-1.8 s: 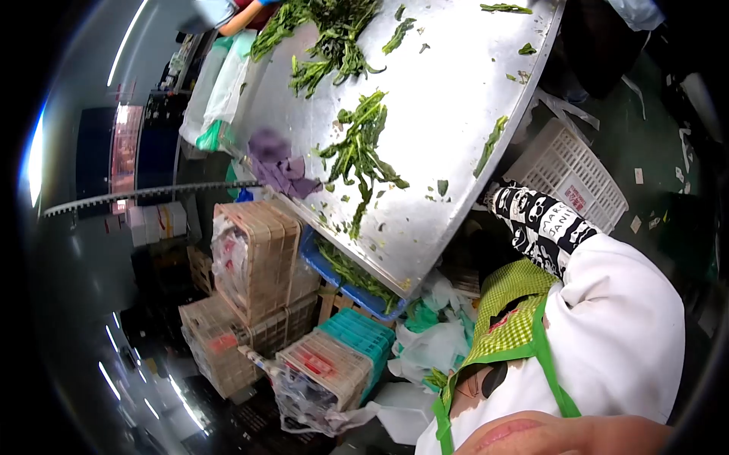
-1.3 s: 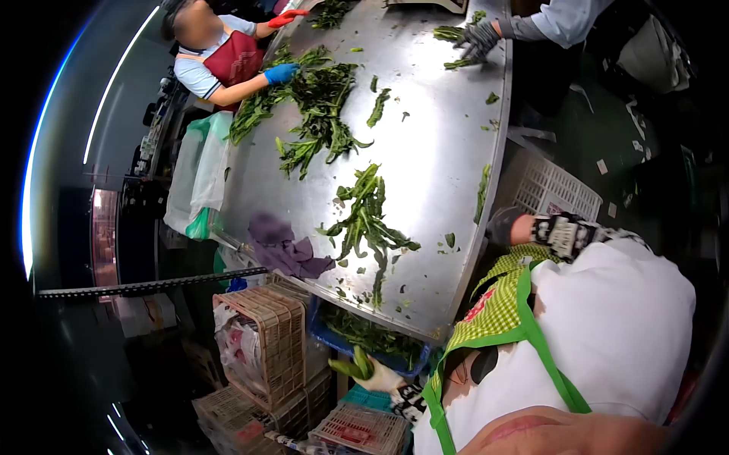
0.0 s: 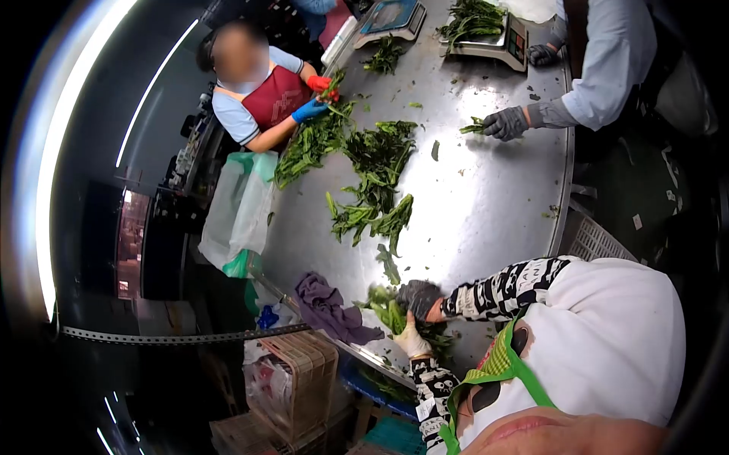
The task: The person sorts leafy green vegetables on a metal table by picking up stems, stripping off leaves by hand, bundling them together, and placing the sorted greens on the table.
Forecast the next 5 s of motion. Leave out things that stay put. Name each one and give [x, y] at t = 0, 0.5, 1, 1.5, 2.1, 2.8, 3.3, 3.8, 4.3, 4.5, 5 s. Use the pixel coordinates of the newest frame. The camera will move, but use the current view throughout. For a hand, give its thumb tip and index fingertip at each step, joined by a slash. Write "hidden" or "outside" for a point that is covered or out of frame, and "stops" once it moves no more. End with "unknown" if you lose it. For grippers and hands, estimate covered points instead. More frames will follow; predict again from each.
pile of loose leaf scraps: [419, 324] [400, 365] hidden hidden hidden hidden hidden hidden hidden hidden hidden
bunch of broad-leaved greens: [385, 309] [382, 368] [328, 406] [335, 367] [439, 232] [426, 196] [441, 195] [448, 198] [421, 168] stops
leafy green stalk: hidden hidden hidden hidden hidden hidden hidden hidden [422, 162] [417, 174] [387, 205]
left hand: [407, 314]/[401, 311] [408, 358]/[409, 355] [343, 396]/[347, 399] [356, 355]/[336, 353] [436, 219]/[430, 195] [424, 178]/[424, 176] [453, 187]/[440, 181] [457, 193]/[449, 188] [449, 175]/[423, 165] [436, 176]/[438, 183] [411, 198]/[408, 197]
right hand: [406, 303]/[402, 299] [400, 361]/[393, 361] [434, 322]/[432, 308] [390, 196]/[385, 185] [432, 215]/[435, 215] [449, 169]/[450, 166] [446, 165]/[443, 163] [453, 160]/[448, 159] [456, 160]/[453, 168] [453, 175]/[450, 180] [462, 210]/[461, 206]

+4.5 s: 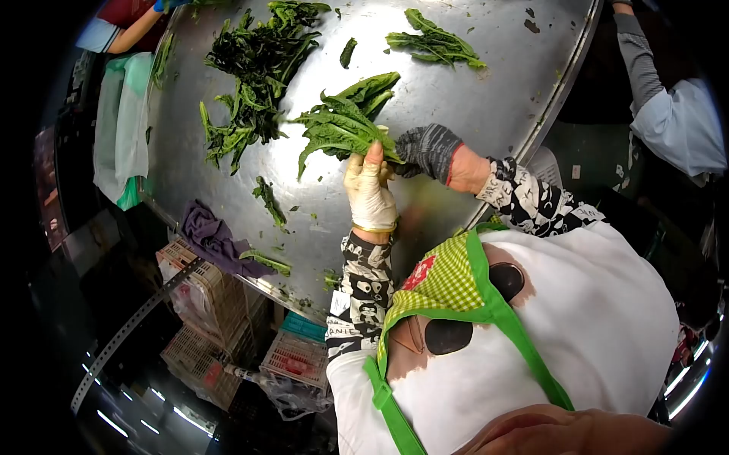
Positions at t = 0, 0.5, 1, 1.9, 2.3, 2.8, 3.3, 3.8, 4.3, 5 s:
bunch of broad-leaved greens: [367, 93] [367, 93] [367, 93] [367, 93] [367, 93] [352, 101] [387, 51] [437, 9] [419, 2] [419, 2]
leafy green stalk: [345, 131] [290, 212] [327, 182] [327, 171] [297, 171] [345, 156] [341, 108] hidden hidden hidden
small handful of green leaves: [436, 43] [436, 43] [436, 43] [427, 39] [416, 234] [422, 222] [422, 222] [407, 223] [392, 223] [263, 267]
left hand: [376, 147]/[378, 147] [328, 200]/[324, 188] [350, 162]/[360, 163] [361, 163]/[364, 149] [333, 177]/[335, 154] [364, 144]/[373, 142] [370, 110]/[359, 106] [466, 36]/[449, 27] [435, 225]/[426, 179] [288, 241]/[251, 250]
right hand: [406, 144]/[398, 148] [406, 182]/[406, 169] [390, 172]/[380, 153] [450, 52]/[451, 42] [435, 188]/[426, 175] [391, 87]/[388, 76] [421, 72]/[419, 61] [488, 40]/[488, 22] [390, 47]/[387, 9] [295, 22]/[294, 11]

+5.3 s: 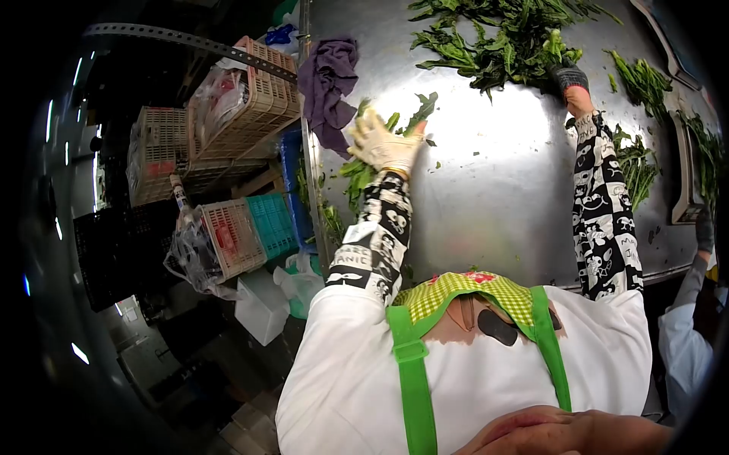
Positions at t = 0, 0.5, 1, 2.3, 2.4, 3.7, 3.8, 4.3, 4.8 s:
small handful of green leaves: [359, 173] [346, 213] stops
bunch of dark leafy stems: [549, 55] [530, 104] [481, 166] [466, 164] [455, 158] [458, 145] [469, 153] [479, 145] [462, 152]
narrow dark green leaf: [420, 113] [403, 111] [263, 139] hidden hidden hidden hidden hidden hidden
left hand: [431, 125]/[369, 109] [396, 126]/[386, 119] [273, 149]/[260, 140] [466, 184]/[463, 183] [462, 180]/[464, 172] [484, 169]/[489, 166] [489, 175]/[494, 174] [499, 172]/[501, 165] [493, 178]/[491, 168]
right hand: [552, 65]/[550, 58] [515, 124]/[523, 113] [542, 182]/[547, 175] [476, 195]/[479, 199] [494, 188]/[503, 176] [545, 143]/[551, 146] [558, 131]/[564, 137] [510, 174]/[514, 177] [495, 195]/[499, 193]

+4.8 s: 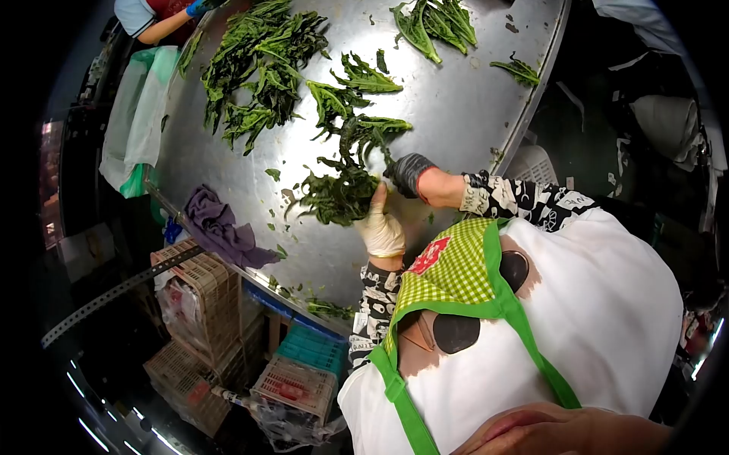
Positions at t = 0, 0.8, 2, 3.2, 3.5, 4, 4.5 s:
bunch of dark leafy stems: [339, 196] [349, 170] [351, 173] [336, 176] [385, 143] outside outside
left hand: [373, 189]/[366, 182] [366, 178]/[368, 174] [363, 174]/[368, 168] [371, 168]/[337, 163] [392, 165]/[382, 151] [436, 162]/[401, 137] [394, 242]/[385, 234]
right hand: [396, 188]/[397, 183] [384, 162]/[386, 167] [392, 172]/[385, 170] [405, 197]/[392, 145] [389, 184]/[384, 114] outside [447, 15]/outside

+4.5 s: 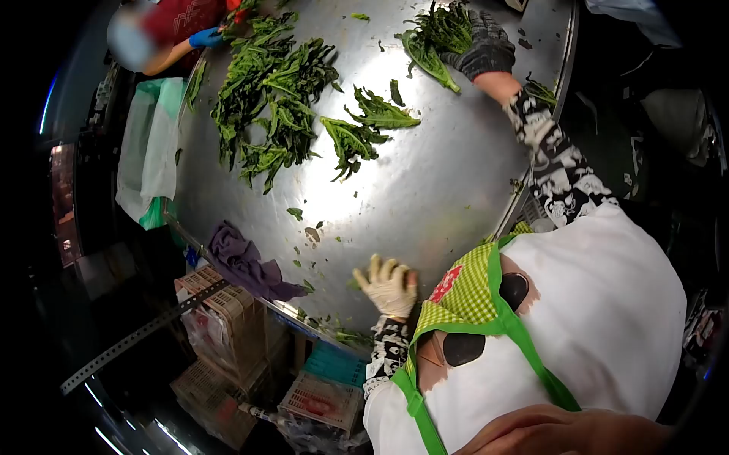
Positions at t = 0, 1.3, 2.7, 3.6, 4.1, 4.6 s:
bunch of dark leafy stems: [444, 28] [455, 45] stops
bunch of thin leafy stems: [379, 114] [356, 212] [346, 200] [342, 204] [348, 207] [370, 205]
left hand: [410, 271]/[401, 265] [364, 204]/[370, 198] [346, 208]/[358, 196] [351, 215]/[357, 204] [366, 207]/[368, 205] [396, 210]/[393, 197]
right hand: [442, 52]/[461, 17] [405, 210]/[406, 189] [382, 184]/[366, 171] [381, 211]/[384, 196] [389, 203]/[379, 191] [389, 236]/[375, 168]

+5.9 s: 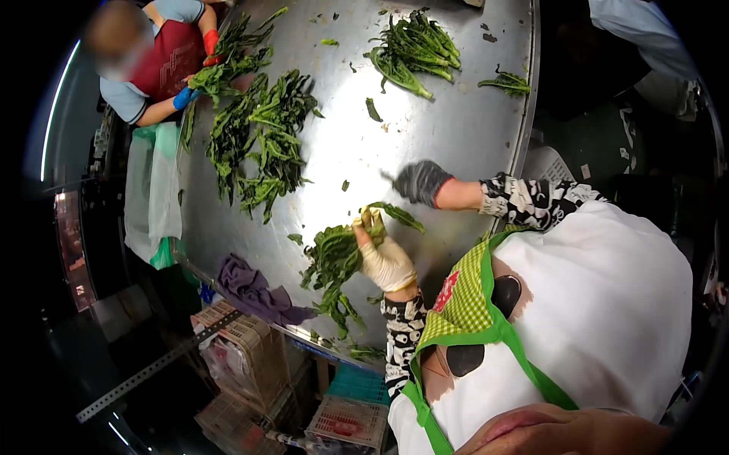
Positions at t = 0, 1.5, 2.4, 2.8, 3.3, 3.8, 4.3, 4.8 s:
bunch of thin leafy stems: [336, 256] [399, 81] stops
small green sprig: [507, 83] [468, 110] hidden hidden hidden hidden hidden hidden
curled green leaves: [336, 307] [336, 307] [358, 291] hidden hidden hidden hidden hidden
left hand: [353, 233]/[353, 220] [384, 253]/[378, 240] [350, 316]/[340, 313] [372, 343]/[358, 346] [402, 321]/[384, 310] [363, 350]/[354, 349] [311, 367]/[297, 389] [367, 293]/[347, 294]
right hand: [402, 195]/[402, 186] [473, 118]/[479, 113] [381, 282]/[373, 278] [353, 223]/[342, 210] [362, 244]/[355, 235] [383, 350]/[367, 344] [395, 311]/[377, 289] [272, 158]/[278, 136]

